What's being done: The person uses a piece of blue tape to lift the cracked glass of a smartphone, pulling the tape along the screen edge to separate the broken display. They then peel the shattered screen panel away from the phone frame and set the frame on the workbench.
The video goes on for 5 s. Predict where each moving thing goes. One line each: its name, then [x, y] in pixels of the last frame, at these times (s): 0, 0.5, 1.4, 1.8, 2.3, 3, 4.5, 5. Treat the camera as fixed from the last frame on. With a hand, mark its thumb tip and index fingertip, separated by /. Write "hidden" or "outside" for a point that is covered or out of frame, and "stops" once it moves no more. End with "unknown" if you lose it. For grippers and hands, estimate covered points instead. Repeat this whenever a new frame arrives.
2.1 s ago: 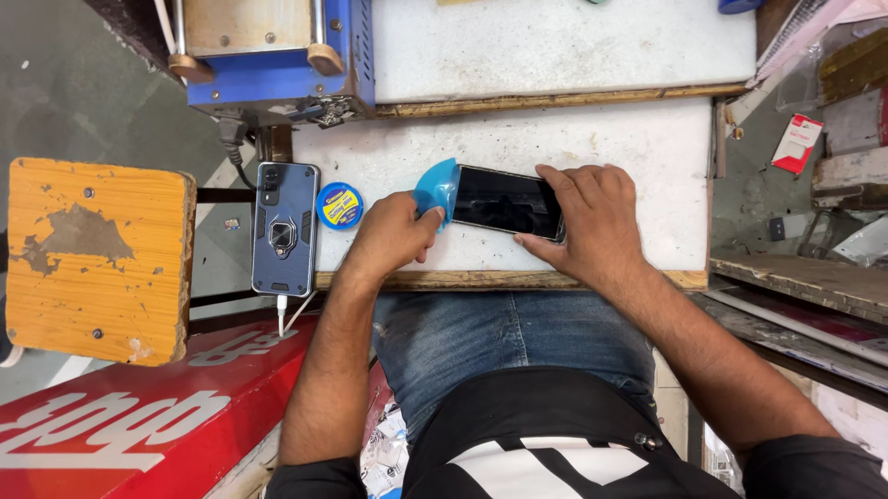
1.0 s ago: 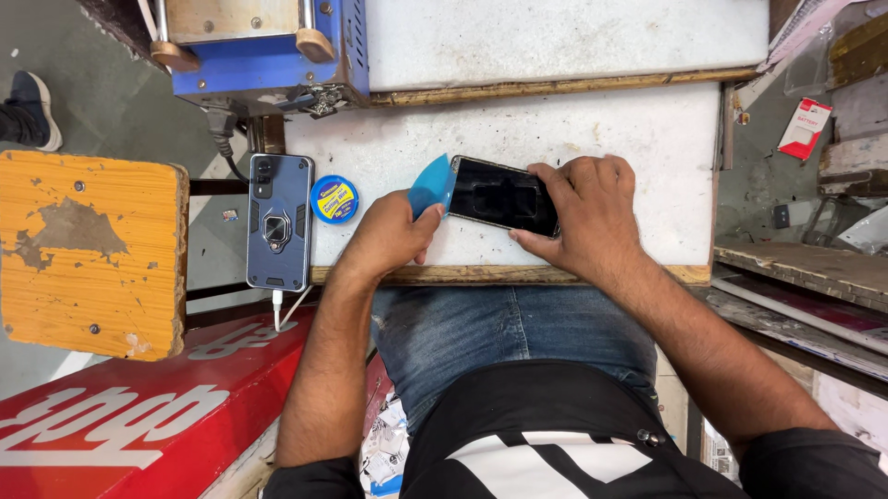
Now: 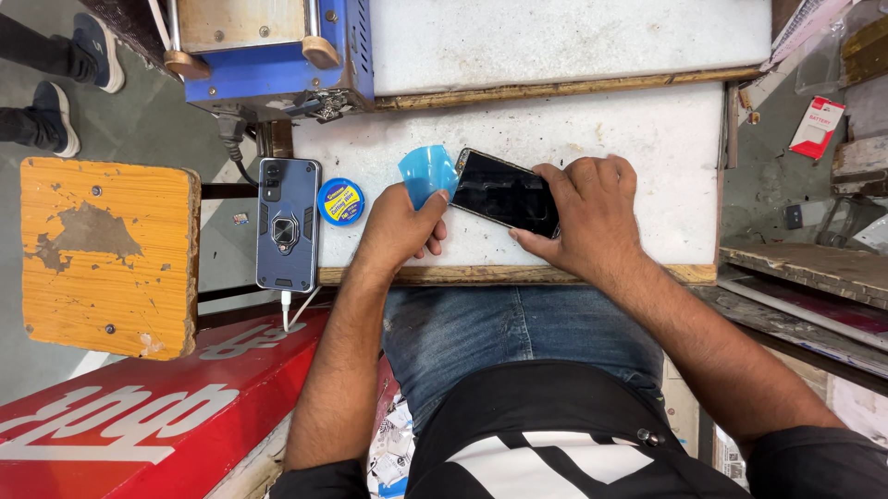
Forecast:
black smartphone: [508, 194] [509, 193] [508, 191] [501, 188] [495, 187] [497, 185] [535, 210] [540, 216]
piece of blue tape: [429, 175] [428, 174] [429, 171] [418, 168] [413, 180] [414, 173] [524, 268] [486, 253]
left hand: [444, 197]/[444, 219] [445, 195]/[446, 217] [445, 181]/[441, 181] [438, 185]/[440, 189] [433, 199]/[435, 201] [428, 184]/[425, 183] [528, 254]/[508, 222] [512, 235]/[506, 219]
right hand: [519, 235]/[546, 170] [519, 234]/[547, 169] [517, 233]/[550, 165] [511, 231]/[540, 165] [506, 230]/[535, 166] [504, 229]/[534, 163] [502, 229]/[561, 201] [554, 222]/[585, 201]

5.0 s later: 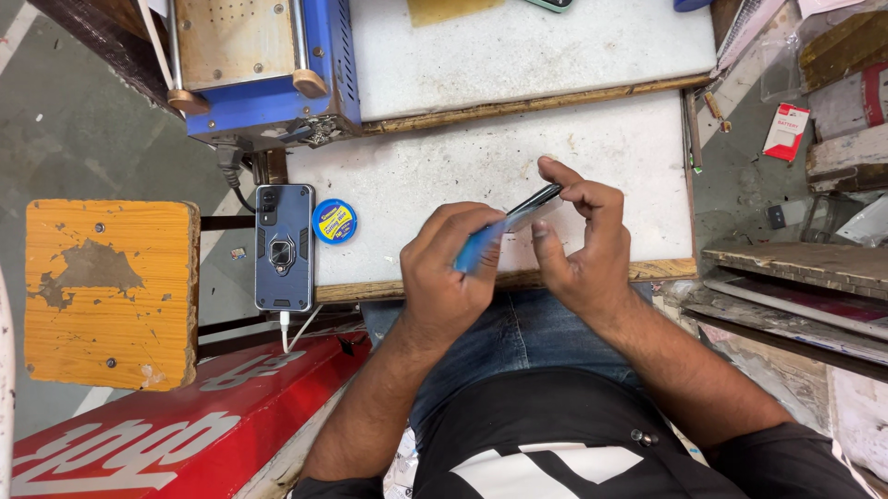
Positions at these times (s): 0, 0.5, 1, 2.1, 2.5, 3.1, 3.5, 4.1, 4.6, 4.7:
black smartphone: [530, 211] [541, 215] [528, 216] [531, 204] [528, 202] [508, 217] [530, 205] [522, 198] [524, 190] [521, 190]
piece of blue tape: [481, 245] [468, 256] [514, 255] [520, 242] [509, 233] [477, 243] [418, 245] [495, 235] [519, 222] [521, 217]
left hand: [504, 227]/[498, 213] [467, 256]/[466, 239] [500, 270]/[492, 246] [502, 230]/[498, 211] [491, 223]/[491, 210] [465, 242]/[461, 235] [433, 256]/[427, 246] [477, 242]/[482, 215] [497, 223]/[501, 202] [490, 223]/[500, 200]
right hand: [543, 215]/[570, 193] [567, 208]/[583, 197] [556, 211]/[567, 206] [547, 200]/[572, 198] [550, 203]/[570, 197] [534, 215]/[549, 208] [560, 184]/[579, 179] [547, 190]/[563, 181] [543, 186]/[560, 182] [537, 184]/[555, 185]

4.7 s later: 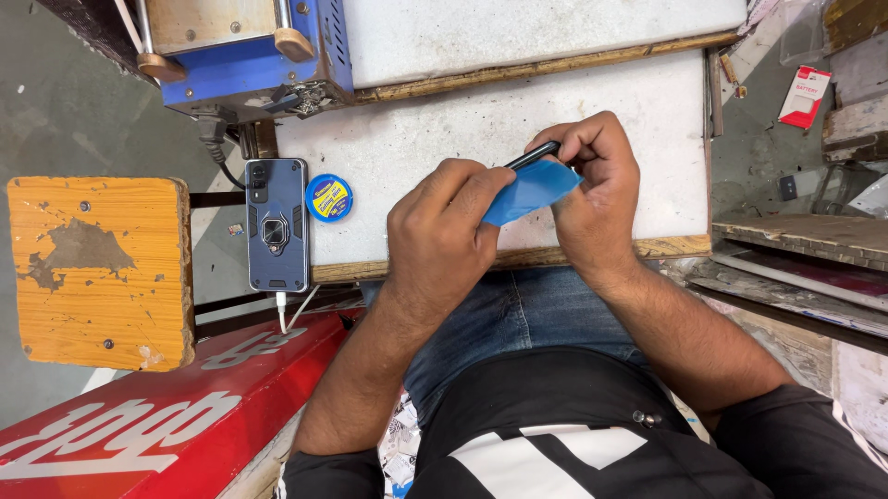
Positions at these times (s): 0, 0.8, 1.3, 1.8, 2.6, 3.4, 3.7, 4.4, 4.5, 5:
black smartphone: [529, 161] [518, 171] [555, 307] [554, 308] [552, 314] [564, 318] [575, 308] [570, 252] [570, 253] [583, 291]
piece of blue tape: [529, 191] [441, 135] [488, 248] [492, 245] [492, 260] [487, 274] [463, 272] [508, 278] [523, 276] [532, 263]
left hand: [494, 198]/[506, 173] [457, 150]/[456, 149] [498, 269]/[520, 250] [496, 265]/[511, 259] [492, 283]/[498, 275] [504, 288]/[515, 282] [489, 283]/[500, 280] [468, 270]/[472, 254] [466, 261]/[484, 247] [498, 263]/[504, 246]
right hand: [546, 155]/[565, 156] [547, 113]/[475, 122] [563, 229]/[504, 283] [561, 229]/[502, 287] [559, 238]/[500, 298] [581, 246]/[513, 256] [606, 240]/[534, 239] [614, 278]/[553, 179] [610, 272]/[551, 178] [599, 249]/[519, 223]

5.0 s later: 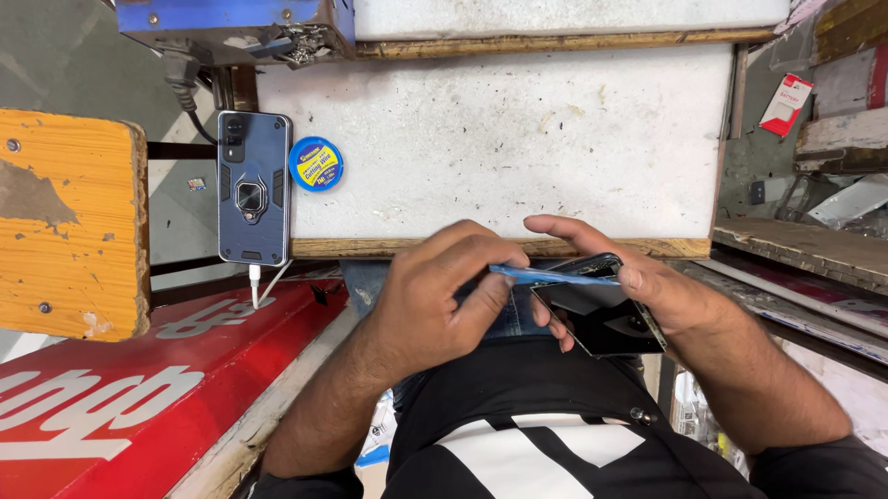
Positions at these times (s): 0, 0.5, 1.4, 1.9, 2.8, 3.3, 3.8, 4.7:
black smartphone: [597, 308] [587, 327] [582, 355] [583, 358] [589, 348] [585, 347] [544, 323] [548, 334]
piece of blue tape: [552, 277] [528, 279] [502, 325] [485, 334] [499, 319] [506, 321] [473, 277] [475, 286]
left hand: [513, 274]/[523, 256] [523, 301]/[516, 292] [513, 345]/[501, 367] [505, 363]/[502, 375] [503, 338]/[489, 342] [508, 341]/[499, 348] [480, 290]/[481, 284] [486, 314]/[494, 320]
right hand: [627, 269]/[527, 224] [570, 258]/[509, 269] [552, 284]/[502, 302] [553, 294]/[505, 307] [575, 287]/[512, 287] [563, 286]/[504, 286] [553, 251]/[487, 289] [555, 264]/[496, 308]

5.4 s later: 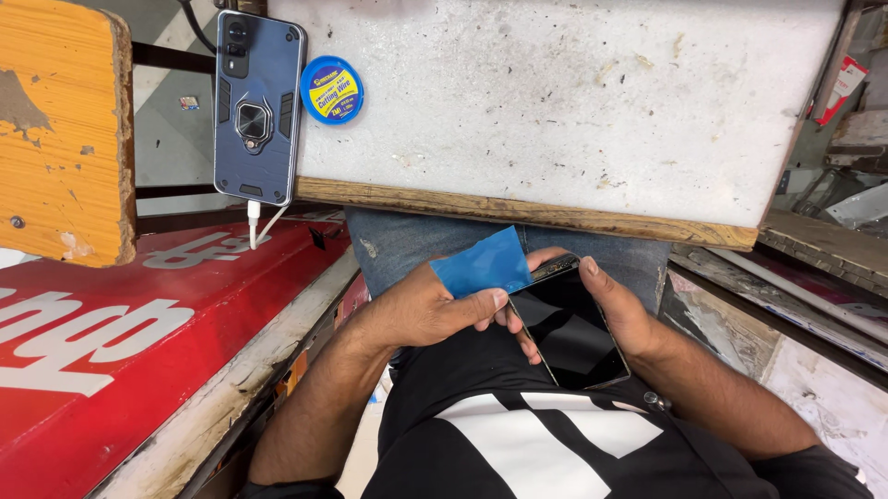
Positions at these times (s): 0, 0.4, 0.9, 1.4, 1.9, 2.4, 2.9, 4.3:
black smartphone: [568, 324] [588, 314] [596, 326] [591, 316] [591, 274] [603, 78] [640, 74] [645, 88]
piece of blue tape: [484, 265] [489, 300] [496, 264] [547, 276] [528, 209] [566, 98] [602, 98] [573, 148]
left hand: [500, 299]/[524, 283] [497, 334]/[523, 310] [505, 295]/[509, 278] [539, 285]/[551, 265] [538, 229]/[532, 236] [532, 98]/[557, 59] [581, 102]/[596, 80] [574, 129]/[580, 98]
right hand: [588, 251]/[511, 284] [621, 239]/[551, 247] [651, 260]/[558, 255] [646, 271]/[548, 240] [643, 229]/[563, 204] [632, 82]/[664, 13] [569, 95]/[657, 61] [561, 100]/[665, 77]

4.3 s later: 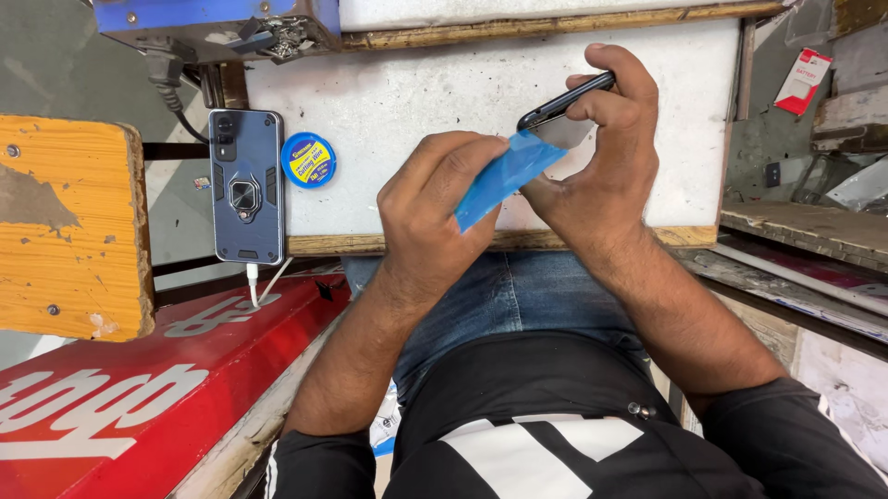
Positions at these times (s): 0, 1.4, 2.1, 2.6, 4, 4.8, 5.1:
black smartphone: [565, 118] [550, 117] [553, 117] [550, 117] [540, 126] [542, 144] [537, 147]
piece of blue tape: [506, 177] [495, 161] [472, 169] [514, 163] [488, 156] [499, 169] [484, 162]
left hand: [507, 161]/[500, 136] [508, 138]/[499, 128] [490, 150]/[481, 134] [516, 150]/[493, 125] [497, 145]/[487, 130] [498, 172]/[491, 161] [491, 164]/[487, 158]
right hand: [500, 137]/[574, 107] [502, 129]/[562, 95] [507, 142]/[568, 92] [495, 147]/[564, 112] [493, 145]/[555, 109] [498, 163]/[556, 124] [495, 162]/[551, 126]

